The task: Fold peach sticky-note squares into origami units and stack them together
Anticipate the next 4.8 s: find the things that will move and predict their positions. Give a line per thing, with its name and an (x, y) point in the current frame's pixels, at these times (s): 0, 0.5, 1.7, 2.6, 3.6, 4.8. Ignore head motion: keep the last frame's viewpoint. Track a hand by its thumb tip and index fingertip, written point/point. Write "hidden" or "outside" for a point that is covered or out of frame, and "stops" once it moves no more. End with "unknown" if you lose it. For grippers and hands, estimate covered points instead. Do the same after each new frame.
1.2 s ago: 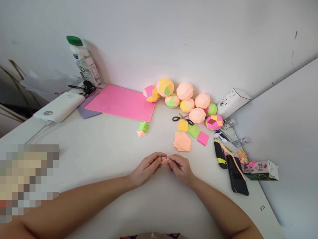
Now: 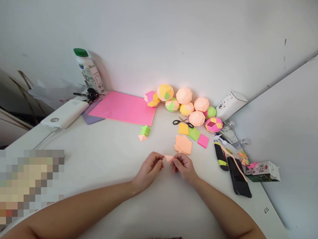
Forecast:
folded peach origami unit: (168, 159) (155, 156) (141, 140) stops
peach sticky-note square: (184, 144) (184, 144) (184, 144) (181, 142) (177, 147) (167, 159)
left hand: (161, 160)/(164, 160) (171, 199)/(178, 184) (169, 198)/(172, 190) (167, 167)/(169, 174) (162, 153)/(169, 156) (165, 159)/(166, 162)
right hand: (174, 159)/(174, 161) (162, 154)/(161, 155) (143, 143)/(147, 139) (182, 148)/(179, 146) (179, 153)/(175, 152) (169, 161)/(168, 158)

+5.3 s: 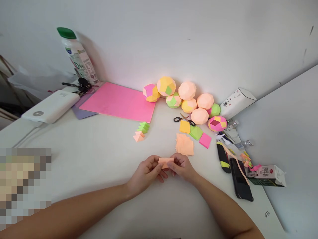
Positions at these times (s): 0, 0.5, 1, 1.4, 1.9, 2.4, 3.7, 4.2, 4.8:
left hand: (164, 162)/(164, 165) (167, 163)/(165, 165) (166, 161)/(164, 166) (166, 161)/(164, 167) (166, 160)/(165, 168) (166, 160)/(165, 168) (169, 167)/(163, 172) stops
right hand: (168, 163)/(170, 165) (168, 162)/(170, 166) (169, 161)/(170, 167) (169, 161)/(171, 168) (169, 161)/(170, 167) (169, 161)/(170, 167) (170, 161)/(171, 168) (168, 169)/(168, 170) (173, 166)/(175, 166)

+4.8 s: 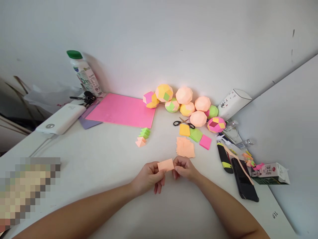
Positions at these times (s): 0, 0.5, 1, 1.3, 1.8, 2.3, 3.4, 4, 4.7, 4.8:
left hand: (168, 170)/(164, 175) (168, 173)/(166, 175) (161, 159)/(163, 165) (165, 163)/(165, 166) (167, 164)/(167, 166) (165, 160)/(164, 166) (170, 167)/(165, 173) stops
right hand: (174, 168)/(176, 169) (169, 171)/(168, 173) (169, 168)/(169, 173) (169, 166)/(165, 169) (171, 166)/(165, 163) (168, 172)/(167, 171) (169, 167)/(170, 169) stops

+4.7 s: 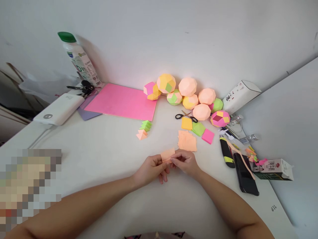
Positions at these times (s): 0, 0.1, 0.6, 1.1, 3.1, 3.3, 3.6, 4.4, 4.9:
peach sticky-note square: (168, 155) (168, 155) (167, 153) (167, 155) (168, 159) (170, 158) (174, 152) (172, 158) (172, 160)
left hand: (171, 161)/(167, 167) (171, 161)/(167, 167) (170, 159)/(166, 164) (170, 160)/(167, 165) (169, 164)/(165, 174) (169, 164)/(166, 170) (168, 160)/(164, 162) (168, 157)/(170, 161) (170, 164)/(170, 167)
right hand: (172, 160)/(172, 161) (172, 160)/(172, 162) (172, 157)/(171, 154) (172, 157)/(175, 163) unknown

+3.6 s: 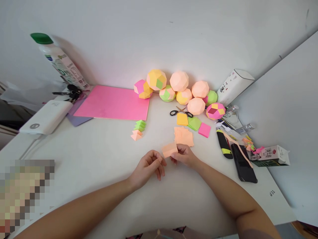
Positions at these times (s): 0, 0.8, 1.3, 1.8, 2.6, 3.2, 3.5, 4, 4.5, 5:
peach sticky-note square: (170, 149) (168, 156) (168, 157) (168, 160) (166, 159) (163, 156) (163, 156) (164, 154) stops
left hand: (164, 158)/(160, 160) (164, 155)/(167, 158) (166, 161)/(167, 164) (165, 163)/(159, 162) (161, 156)/(168, 158) (162, 152)/(164, 161) (166, 156)/(167, 162) (164, 157)/(167, 155) (165, 155)/(167, 157) (166, 157)/(167, 159)
right hand: (171, 155)/(171, 156) (169, 157)/(169, 157) (167, 161)/(172, 156) (168, 161)/(177, 162) (170, 158)/(169, 160) (167, 162)/(166, 162) (166, 161)/(168, 162) (166, 159)/(166, 158) (166, 156)/(169, 158) (166, 155)/(169, 157)

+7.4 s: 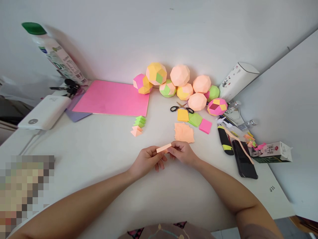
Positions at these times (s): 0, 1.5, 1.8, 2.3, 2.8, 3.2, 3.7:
left hand: (167, 151)/(166, 155) (163, 159)/(163, 158) (162, 159)/(164, 158) (163, 160)/(164, 159) (163, 158)/(160, 159) (163, 159)/(160, 159) (164, 152)/(156, 152)
right hand: (168, 148)/(169, 153) (173, 153)/(174, 153) (167, 155)/(169, 156) (169, 155)/(171, 156) (171, 152)/(171, 153) (171, 152)/(172, 153) (169, 154)/(173, 155)

